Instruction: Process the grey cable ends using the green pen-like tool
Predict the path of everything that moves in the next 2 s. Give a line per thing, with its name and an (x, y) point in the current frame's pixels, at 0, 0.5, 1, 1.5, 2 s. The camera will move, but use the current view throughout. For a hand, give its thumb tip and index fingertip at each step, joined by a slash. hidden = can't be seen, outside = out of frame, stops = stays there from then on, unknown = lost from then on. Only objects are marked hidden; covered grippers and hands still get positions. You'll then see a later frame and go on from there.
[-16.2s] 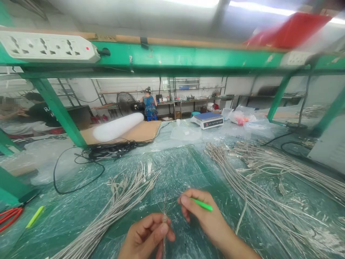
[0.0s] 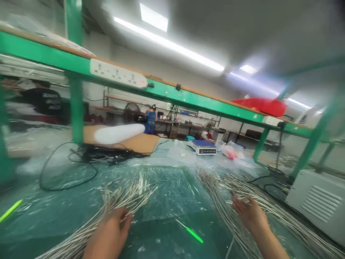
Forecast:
green pen-like tool: (192, 233) (192, 233) (188, 232) (182, 230) (176, 229)
grey cable: hidden hidden hidden (121, 210) (146, 215)
left hand: (127, 214)/(129, 217) (111, 229)/(108, 229) (115, 212)/(114, 208) (122, 217)/(124, 214) (130, 228)/(130, 230)
right hand: (230, 192)/(228, 194) (191, 228)/(190, 225) (184, 208)/(181, 204) unknown

